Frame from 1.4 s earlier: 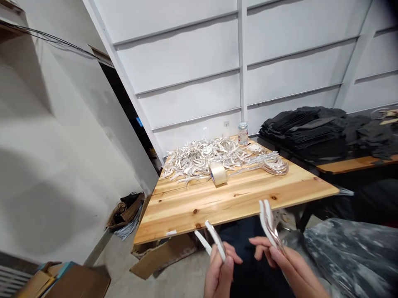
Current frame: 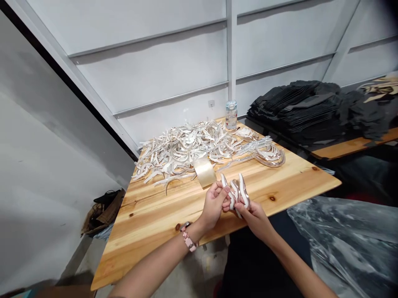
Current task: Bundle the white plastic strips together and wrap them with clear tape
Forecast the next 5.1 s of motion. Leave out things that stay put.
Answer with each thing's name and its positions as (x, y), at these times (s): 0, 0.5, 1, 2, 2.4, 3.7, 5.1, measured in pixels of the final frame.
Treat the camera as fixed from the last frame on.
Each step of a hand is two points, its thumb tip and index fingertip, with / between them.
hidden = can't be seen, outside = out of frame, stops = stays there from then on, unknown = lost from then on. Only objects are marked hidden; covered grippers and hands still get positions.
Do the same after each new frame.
bundle of white plastic strips: (237, 195) (237, 155) (237, 125) (237, 137) (239, 141) (235, 142) (231, 146)
left hand: (230, 187)/(226, 192) (229, 186)/(239, 204) (232, 187)/(240, 205) (170, 126)/(183, 140) unknown

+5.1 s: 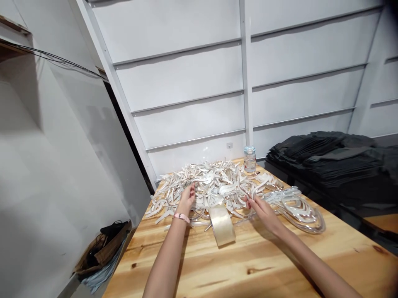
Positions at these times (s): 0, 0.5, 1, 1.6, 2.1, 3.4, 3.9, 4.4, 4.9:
bundle of white plastic strips: (254, 195) (252, 195) (254, 192) (246, 191) (245, 190) (248, 190) (246, 194) (249, 192) (250, 189)
curved white plastic strip: hidden hidden (202, 168) (237, 182) (238, 184) hidden hidden hidden hidden
left hand: (193, 180)/(194, 181) (193, 193)/(197, 187) (201, 165)/(203, 167) (244, 189)/(239, 186) (251, 195)/(240, 188) (248, 199)/(248, 188) (245, 203)/(249, 195) (250, 202)/(251, 190) (251, 200)/(251, 187)
right hand: (249, 199)/(247, 208) (248, 198)/(249, 209) (248, 195)/(242, 199) (246, 203)/(238, 195) (247, 202)/(237, 201) unknown

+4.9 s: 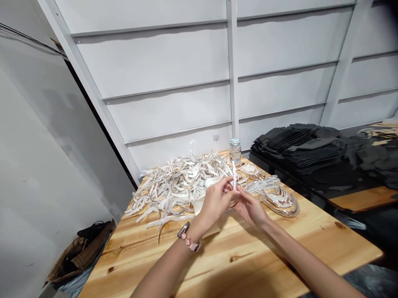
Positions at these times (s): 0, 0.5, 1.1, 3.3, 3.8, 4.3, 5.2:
bundle of white plastic strips: (234, 182) (232, 179) (234, 181) hidden hidden outside outside
roll of clear tape: (199, 208) (199, 208) (199, 208) (199, 208) (199, 208) (199, 208) (249, 282)
left hand: (235, 192)/(235, 180) (236, 188)/(230, 178) (235, 188)/(226, 176) unknown
right hand: (236, 186)/(227, 184) (237, 186)/(230, 184) (230, 196)/(226, 181) unknown

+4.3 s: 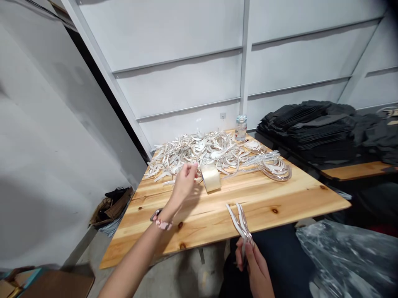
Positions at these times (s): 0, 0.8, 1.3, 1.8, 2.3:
bundle of white plastic strips: (243, 228) (246, 240) (241, 231) (238, 225) hidden
roll of clear tape: (211, 178) (239, 211) (234, 193) (223, 182) (226, 188)
left hand: (197, 167)/(196, 174) (247, 225)/(241, 226) (243, 204)/(245, 203) (215, 165)/(229, 179) (251, 223)/(239, 222)
right hand: (246, 244)/(235, 248) (242, 238)/(235, 252) (241, 237)/(233, 244) (241, 237)/(229, 242) (241, 242)/(232, 252)

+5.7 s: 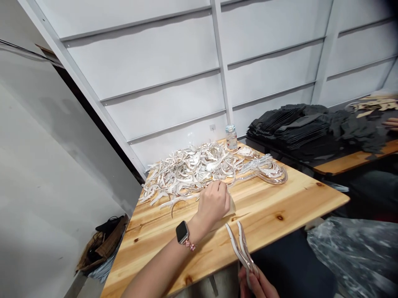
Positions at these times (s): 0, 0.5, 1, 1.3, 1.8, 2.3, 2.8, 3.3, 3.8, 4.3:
roll of clear tape: (229, 205) (226, 202) (224, 202) (224, 201) (232, 198) (219, 195) (222, 199) (222, 200) (225, 208) (224, 207)
left hand: (224, 191)/(225, 191) (223, 187)/(227, 181) (229, 194)/(225, 184) (227, 193)/(226, 189) (243, 213)/(240, 191) (229, 197)/(224, 184) (231, 198)/(226, 188) (233, 204)/(226, 190) (237, 214)/(231, 197) (234, 209)/(227, 193)

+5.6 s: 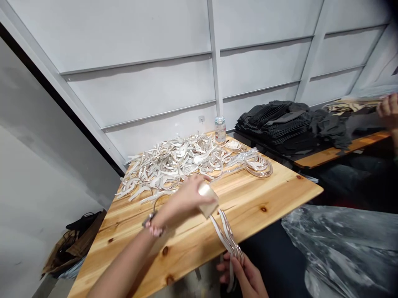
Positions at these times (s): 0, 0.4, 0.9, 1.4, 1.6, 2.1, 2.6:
bundle of white plastic strips: (231, 242) (236, 260) (230, 247) (231, 245) (231, 244) (238, 258) (235, 252)
roll of clear tape: (207, 199) (217, 204) (201, 194) (201, 188) (202, 185) (209, 199) (217, 215)
left hand: (216, 201)/(212, 185) (231, 223)/(234, 202) (204, 183)/(202, 171) unknown

